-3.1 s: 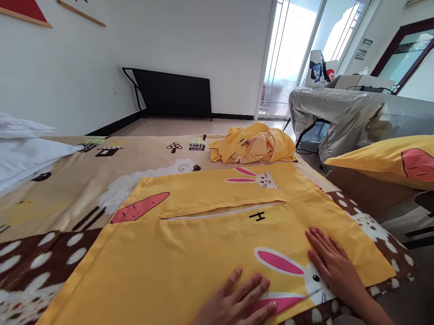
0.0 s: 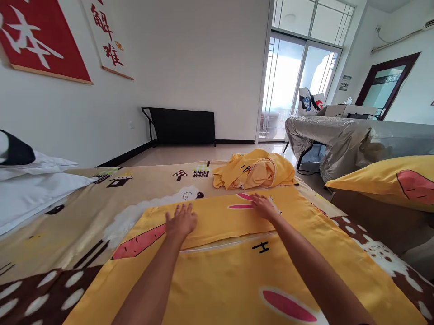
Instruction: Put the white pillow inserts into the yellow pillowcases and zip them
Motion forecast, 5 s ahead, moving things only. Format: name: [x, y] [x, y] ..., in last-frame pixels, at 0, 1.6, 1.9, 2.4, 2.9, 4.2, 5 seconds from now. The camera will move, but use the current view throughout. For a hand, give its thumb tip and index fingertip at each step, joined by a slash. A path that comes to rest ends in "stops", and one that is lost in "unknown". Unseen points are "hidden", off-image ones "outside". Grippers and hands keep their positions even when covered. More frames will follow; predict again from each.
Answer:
yellow rabbit-print pillowcase: [227, 257] [224, 250] [221, 253] [233, 236] [246, 234] stops
right hand: [254, 203]/[250, 197] [285, 195]/[288, 192] [239, 234]/[240, 236] [243, 254]/[238, 248] [246, 269]/[240, 243] [248, 273]/[239, 245] [246, 274]/[239, 247]

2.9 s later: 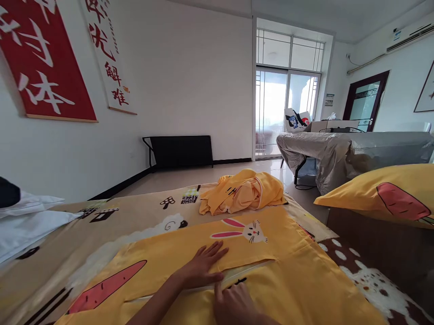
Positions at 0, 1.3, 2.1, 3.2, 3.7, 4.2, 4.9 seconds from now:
left hand: [223, 274]/[229, 249] [219, 265]/[218, 271] [219, 265]/[217, 270] [217, 257]/[219, 260] [217, 257]/[219, 260] [217, 257]/[219, 260] [217, 248]/[218, 250]
right hand: [222, 319]/[218, 283] outside/[217, 286] outside/[217, 288] [222, 324]/[217, 299] [222, 321]/[218, 301] [221, 323]/[216, 296] outside/[216, 317]

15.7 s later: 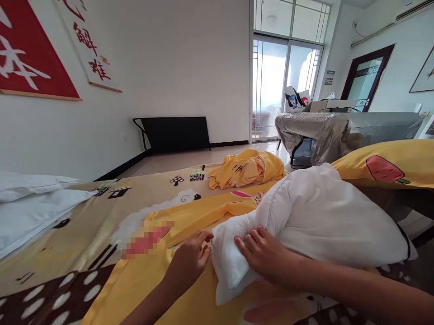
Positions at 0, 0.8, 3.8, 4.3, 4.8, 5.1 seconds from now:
yellow rabbit-print pillowcase: [197, 275] [222, 279] [198, 286] [198, 286] [215, 263] [204, 262]
white pillow insert with black corner: [312, 226] [316, 219] [414, 109] [392, 135] [332, 181] [289, 205]
left hand: [206, 246]/[214, 240] [231, 241]/[230, 218] [290, 207]/[262, 124] [337, 276]/[325, 203] [279, 254]/[272, 232] [240, 276]/[239, 260]
right hand: [252, 261]/[235, 239] [244, 224]/[233, 211] unknown

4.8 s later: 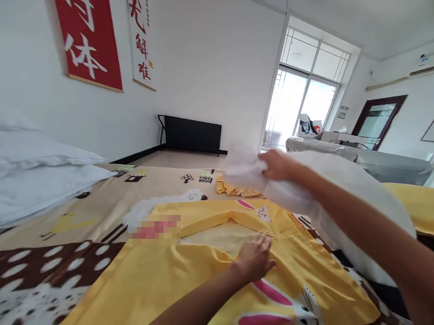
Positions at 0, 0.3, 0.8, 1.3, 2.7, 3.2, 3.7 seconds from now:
yellow rabbit-print pillowcase: [220, 260] [209, 258] [213, 261] [205, 271] [213, 273] [212, 277] [213, 281]
white pillow insert with black corner: [339, 203] [294, 221] [278, 216] [277, 227] hidden [295, 231] [296, 235]
left hand: [280, 266]/[274, 244] [240, 278]/[240, 265] [197, 235]/[202, 230] [208, 217]/[203, 218] [184, 227]/[188, 222] [200, 211]/[200, 209] [205, 212]/[205, 214]
right hand: [264, 167]/[260, 165] [237, 216]/[231, 212] [237, 213]/[228, 203] [227, 237]/[219, 226] unknown

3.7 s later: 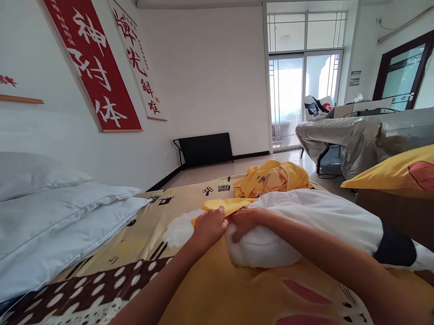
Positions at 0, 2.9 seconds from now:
white pillow insert with black corner: [319, 227] [305, 233]
left hand: [222, 220]/[223, 221] [239, 232]/[241, 232]
right hand: [233, 242]/[224, 227] [247, 254]/[237, 247]

